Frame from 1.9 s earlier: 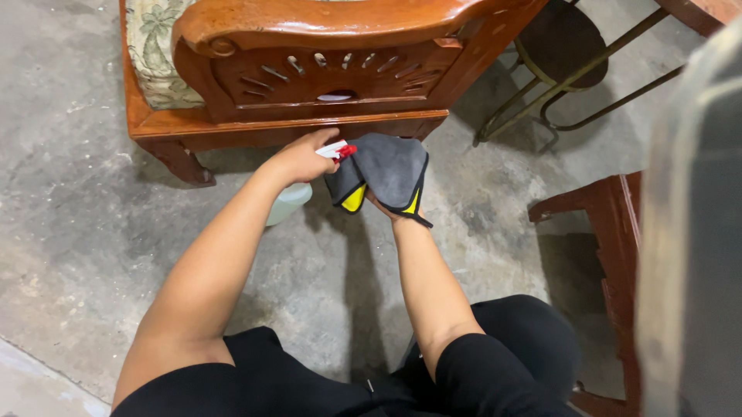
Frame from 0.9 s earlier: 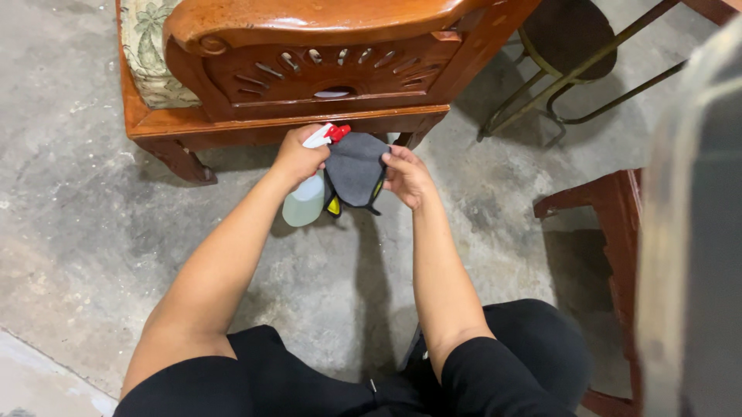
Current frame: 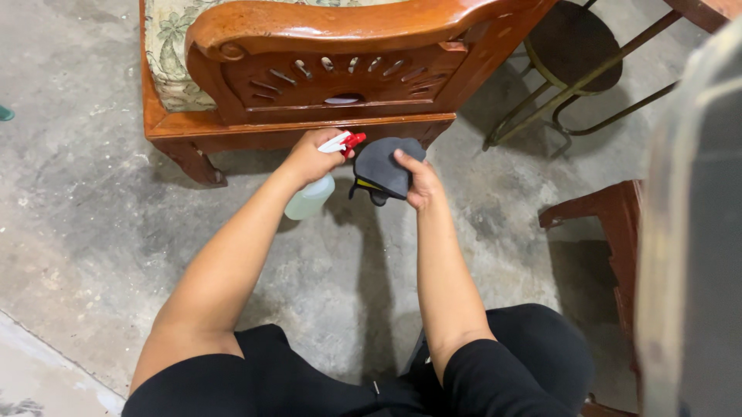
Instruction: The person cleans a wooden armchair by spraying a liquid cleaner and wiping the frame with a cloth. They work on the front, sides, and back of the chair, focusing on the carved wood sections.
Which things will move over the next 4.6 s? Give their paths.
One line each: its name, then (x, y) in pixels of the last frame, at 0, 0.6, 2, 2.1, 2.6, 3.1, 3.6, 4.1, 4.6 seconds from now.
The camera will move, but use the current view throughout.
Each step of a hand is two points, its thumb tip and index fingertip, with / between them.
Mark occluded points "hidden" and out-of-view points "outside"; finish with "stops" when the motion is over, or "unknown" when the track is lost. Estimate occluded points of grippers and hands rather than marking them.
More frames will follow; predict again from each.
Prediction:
spray bottle with red nozzle: (319, 178) (323, 179) (272, 197) (268, 201) (271, 197) (272, 196) (271, 196) (267, 201) (251, 203)
gray and yellow cloth: (385, 168) (387, 165) (368, 137) (340, 144) (446, 133) (366, 142) (375, 139) (379, 142) (341, 140)
left hand: (343, 156)/(354, 141) (348, 164)/(357, 160) (295, 164)/(291, 155) (291, 166)/(287, 155) (285, 168)/(290, 161) (285, 170)/(289, 163) (284, 171)/(290, 165) (281, 177)/(285, 170) (266, 175)/(270, 170)
right hand: (398, 153)/(394, 145) (412, 146)/(387, 142) (353, 139)/(383, 134) (323, 150)/(359, 137) (439, 121)/(462, 132) (335, 152)/(375, 129) (360, 152)/(365, 135) (369, 153)/(373, 132) (344, 154)/(344, 131)

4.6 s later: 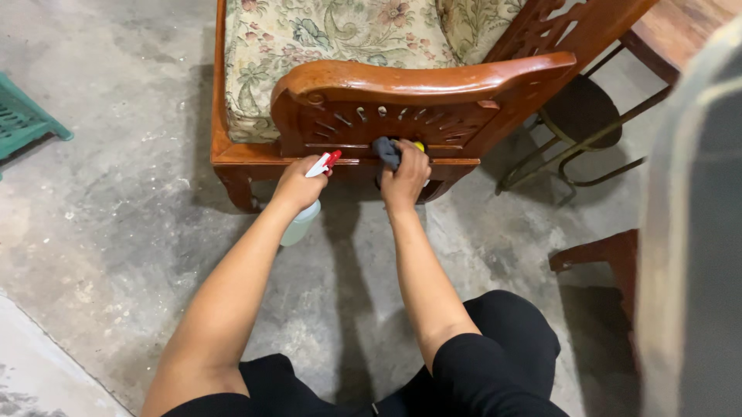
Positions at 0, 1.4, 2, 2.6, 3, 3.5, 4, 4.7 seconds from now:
spray bottle with red nozzle: (306, 200) (298, 190) (280, 237) (252, 229) (243, 232) (232, 237) (230, 238) (226, 244)
gray and yellow cloth: (393, 152) (368, 153) (404, 161) (319, 190) (389, 187) (316, 189) (274, 196) (270, 194)
left hand: (323, 177)/(326, 172) (312, 163)/(315, 154) (287, 206)/(292, 186) (259, 210)/(262, 190) (249, 215)/(249, 191) (234, 219)/(232, 196) (233, 222)/(229, 198) (229, 224)/(226, 202)
right hand: (393, 164)/(398, 143) (370, 168)/(379, 132) (400, 174)/(422, 155) (328, 216)/(320, 176) (374, 176)/(398, 179) (334, 176)/(326, 173) (282, 186)/(266, 187) (273, 225)/(255, 188)

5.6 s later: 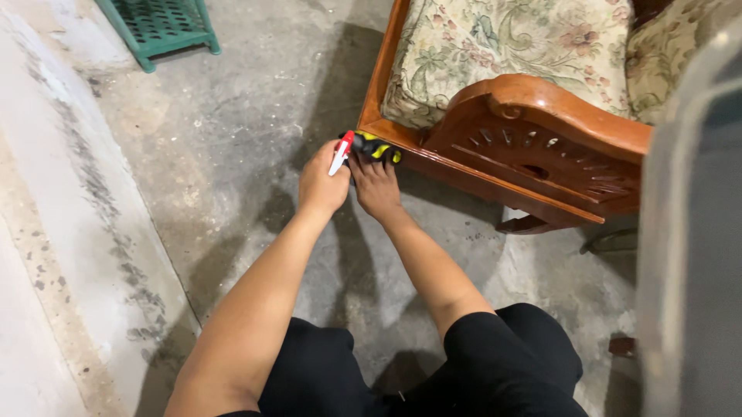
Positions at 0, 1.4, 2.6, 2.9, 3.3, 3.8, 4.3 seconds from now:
spray bottle with red nozzle: (334, 171) (329, 174) (369, 168) (377, 165) (374, 174) (400, 180) (390, 178)
gray and yellow cloth: (374, 149) (366, 165) (444, 157) (427, 156) (472, 168) (432, 168) (426, 174)
left hand: (339, 164)/(342, 141) (335, 169)/(339, 146) (374, 167)/(382, 141) (386, 163)/(396, 138) (386, 162)/(397, 137) (427, 161)/(421, 140) (421, 161)/(419, 144)
right hand: (359, 179)/(350, 152) (389, 145)/(369, 134) (471, 169)/(452, 143) (456, 156)/(432, 146) (491, 161)/(494, 150) (422, 173)/(436, 149) (423, 181)/(428, 155)

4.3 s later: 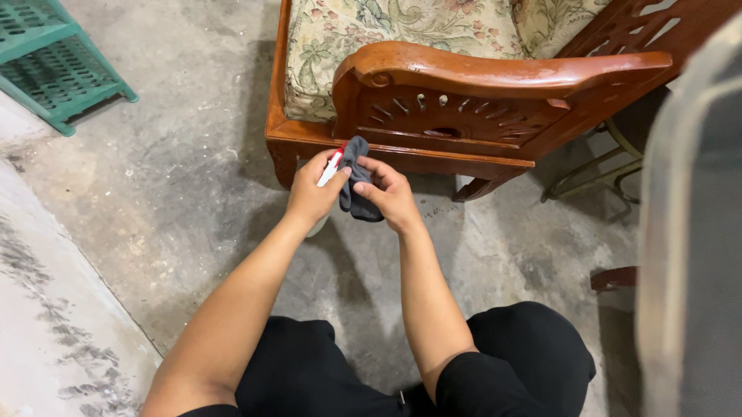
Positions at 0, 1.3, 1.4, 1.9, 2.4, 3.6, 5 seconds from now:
spray bottle with red nozzle: (322, 193) (312, 210) (317, 211) (334, 205) (313, 192) (318, 173) (463, 200)
gray and yellow cloth: (358, 181) (363, 198) (357, 195) (377, 171) (352, 145) (406, 113) (525, 166)
left hand: (347, 170)/(343, 154) (329, 178)/(332, 170) (333, 175)/(333, 172) (346, 183)/(353, 169) (327, 171)/(323, 151) (327, 158)/(323, 136) (476, 200)/(484, 190)
right hand: (358, 187)/(358, 162) (377, 171)/(381, 177) (358, 172)/(360, 188) (384, 165)/(377, 158) (353, 140)/(358, 132) (417, 99)/(413, 96) (539, 170)/(532, 153)

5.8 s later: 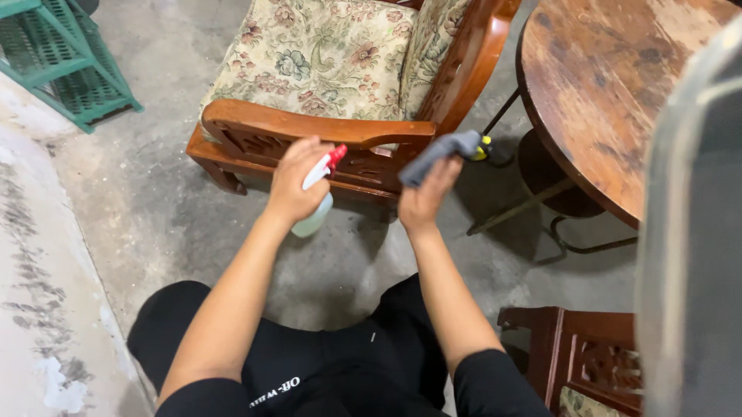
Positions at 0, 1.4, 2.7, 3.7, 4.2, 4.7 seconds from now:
spray bottle with red nozzle: (314, 193) (327, 168) (334, 166) (240, 175) (307, 179) (322, 187)
gray and yellow cloth: (444, 155) (429, 145) (426, 116) (295, 134) (431, 148) (401, 179)
left hand: (321, 182)/(331, 151) (336, 156)/(344, 129) (340, 155)/(351, 127) (240, 162)/(242, 142) (312, 168)/(321, 142) (327, 176)/(337, 153)
right hand: (414, 177)/(443, 152) (402, 162)/(426, 138) (394, 142)/(407, 112) (277, 173)/(265, 134) (401, 176)/(413, 147) (376, 189)/(394, 166)

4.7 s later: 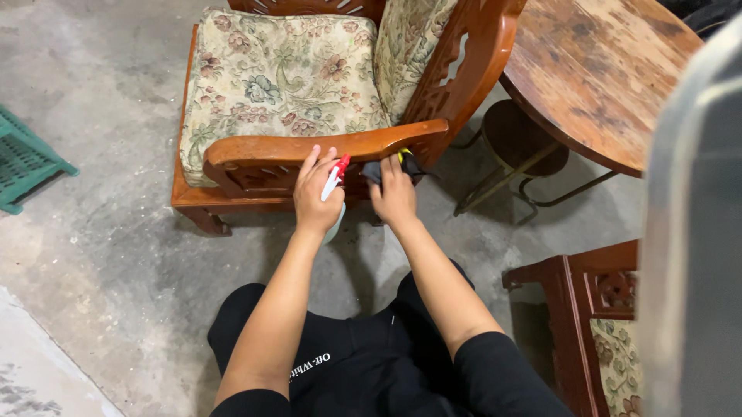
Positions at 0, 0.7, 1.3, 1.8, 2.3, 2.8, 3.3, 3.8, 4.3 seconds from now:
spray bottle with red nozzle: (333, 199) (326, 191) (330, 192) (328, 197) (325, 203) (318, 209) (288, 216) (297, 216) (297, 212)
gray and yellow cloth: (394, 169) (387, 165) (407, 183) (387, 188) (388, 187) (408, 171) (399, 181) (381, 184) (369, 190)
left hand: (333, 187)/(338, 161) (328, 184)/(334, 159) (329, 186)/(338, 160) (330, 188)/(339, 161) (324, 189)/(330, 164) (317, 195)/(324, 175) (288, 201)/(292, 178) (293, 200)/(301, 176) (294, 200)/(301, 175)
right hand: (373, 185)/(384, 159) (385, 169)/(380, 151) (402, 188)/(406, 172) (390, 184)/(393, 179) (393, 182)/(398, 175) (411, 167)/(416, 158) (404, 173)/(401, 169) (379, 186)/(389, 171) (371, 189)/(382, 171)

